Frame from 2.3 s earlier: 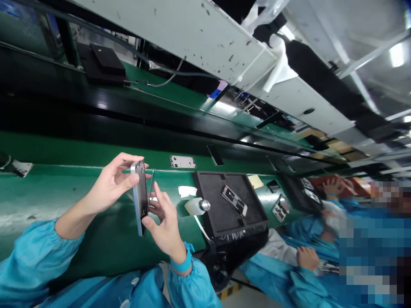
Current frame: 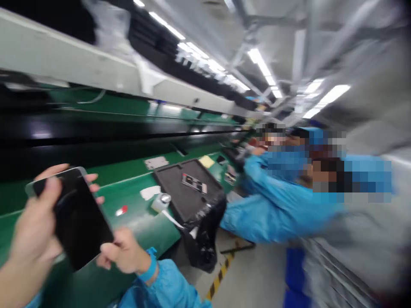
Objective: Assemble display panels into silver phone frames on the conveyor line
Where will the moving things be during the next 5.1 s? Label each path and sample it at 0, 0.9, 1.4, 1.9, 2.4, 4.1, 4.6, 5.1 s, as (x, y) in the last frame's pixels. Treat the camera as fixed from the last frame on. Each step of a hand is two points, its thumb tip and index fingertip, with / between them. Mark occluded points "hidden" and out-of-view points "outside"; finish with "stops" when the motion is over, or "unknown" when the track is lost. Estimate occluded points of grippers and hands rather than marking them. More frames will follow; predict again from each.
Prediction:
silver phone frame: (76, 218) (67, 215) (125, 233) hidden hidden hidden hidden hidden
black display panel: (77, 218) (41, 222) (139, 230) hidden hidden (157, 154) stops
silver phone frame: (156, 162) (156, 162) (156, 162) (156, 162) (156, 162) hidden hidden (81, 262)
black display panel: (195, 183) (195, 183) (195, 183) (190, 176) (187, 184) (189, 179) (189, 178) (112, 218)
right hand: (90, 247)/(103, 263) (102, 224)/(108, 254) (146, 198)/(133, 216) (197, 172)/(197, 169) (192, 186)/(198, 179) (195, 179)/(199, 178) (194, 174)/(197, 172) (95, 227)/(103, 235)

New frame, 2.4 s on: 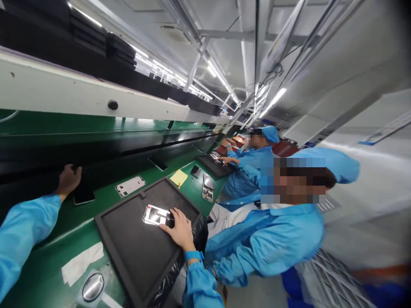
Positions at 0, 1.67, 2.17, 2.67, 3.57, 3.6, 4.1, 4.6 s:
black display panel: (158, 216) (158, 211) (152, 215) outside hidden outside outside outside
right hand: (161, 223)/(168, 208) (161, 214)/(168, 210) (155, 213)/(160, 207) unknown

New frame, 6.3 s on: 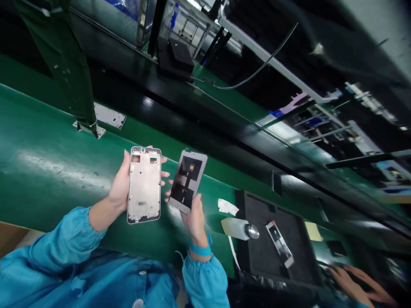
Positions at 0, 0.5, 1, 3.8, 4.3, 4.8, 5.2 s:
silver phone frame: (145, 185) (148, 183) (151, 184) (181, 244) (187, 261) (185, 258) (165, 212)
black display panel: (187, 181) (170, 202) (162, 198) (150, 226) (157, 240) (153, 235) (151, 198)
left hand: (126, 149)/(157, 151) (133, 153)/(149, 140) (142, 162)/(152, 148) (186, 198)/(197, 196) (200, 215)/(221, 232) (218, 239)/(217, 221) (182, 164)/(180, 163)
right hand: (192, 190)/(175, 181) (168, 227)/(172, 196) (162, 224)/(165, 193) (222, 215)/(176, 203) (216, 225)/(178, 213) (221, 222)/(183, 230) (182, 245)/(159, 252)

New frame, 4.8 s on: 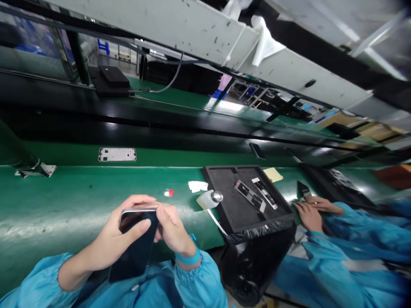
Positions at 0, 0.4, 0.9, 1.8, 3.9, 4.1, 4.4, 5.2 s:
silver phone frame: (133, 246) (109, 216) (106, 211) (73, 210) hidden hidden hidden hidden
black display panel: (133, 246) (109, 216) (106, 211) (71, 210) (141, 142) stops
silver phone frame: (118, 154) (118, 154) (118, 154) (118, 154) (118, 154) (160, 146) (157, 141) hidden
black display panel: (250, 196) (250, 196) (250, 196) (250, 196) (248, 186) (248, 189) (264, 184) (149, 133)
left hand: (154, 216)/(157, 202) (101, 171)/(109, 171) (90, 169)/(95, 162) (38, 173)/(56, 169) (139, 141)/(134, 130) (153, 156)/(153, 145) (159, 155)/(160, 146) (103, 131)/(141, 137)
right hand: (154, 202)/(140, 224) (133, 237)/(128, 255) (126, 240)/(136, 258) (101, 229)/(108, 259) (247, 183)/(260, 190) (252, 185)/(262, 196) (261, 184)/(267, 198) (154, 140)/(149, 157)

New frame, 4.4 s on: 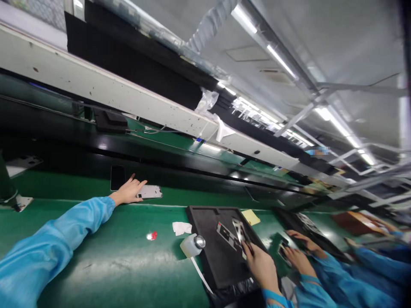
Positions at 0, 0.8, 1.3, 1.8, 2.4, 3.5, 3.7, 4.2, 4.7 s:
silver phone frame: (148, 192) (76, 215) (148, 202) (113, 223) (71, 245) (51, 240) (50, 229) (51, 232) (57, 232)
black display panel: (241, 235) (142, 181) (152, 181) (121, 194) (100, 208) (128, 225) (110, 238) (105, 247) (97, 238)
clear film with red tab: hidden hidden (156, 176) (157, 204) (151, 237) hidden hidden hidden hidden
left hand: (147, 194)/(149, 185) (104, 177)/(134, 180) (137, 218)/(146, 190) (111, 228)/(121, 202) (73, 211)/(102, 206) (34, 215)/(67, 197) (35, 210)/(59, 195) (28, 218)/(54, 198) (42, 220)/(57, 200)
right hand: (239, 235)/(247, 251) (146, 187)/(138, 200) (158, 187)/(157, 177) (161, 209)/(156, 214) (154, 231)/(156, 235) (117, 249)/(116, 222) (105, 270)/(104, 235) (103, 275)/(101, 240) (95, 277)/(95, 235)

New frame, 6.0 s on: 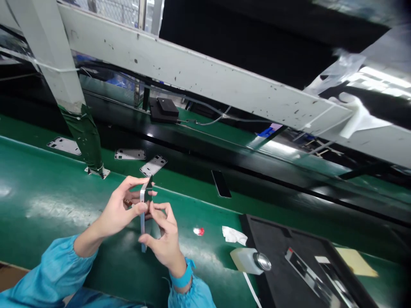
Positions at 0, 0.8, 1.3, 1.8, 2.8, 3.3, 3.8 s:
silver phone frame: (143, 216) (147, 254) (157, 247) (153, 215) (179, 198) hidden hidden
black display panel: (148, 205) (147, 254) (156, 248) (152, 215) (181, 199) (218, 192) (238, 189)
black display panel: (311, 278) (311, 278) (311, 278) (311, 278) (311, 278) (309, 264) (303, 271)
left hand: (148, 205)/(149, 183) (153, 202)/(176, 218) (162, 202)/(172, 207) (164, 179)/(163, 172) (156, 158)/(179, 162) unknown
right hand: (131, 240)/(144, 203) (176, 209)/(167, 238) (167, 204)/(170, 228) (175, 224)/(159, 243) (172, 233)/(160, 247) (332, 286)/(318, 282) (310, 279)/(329, 284)

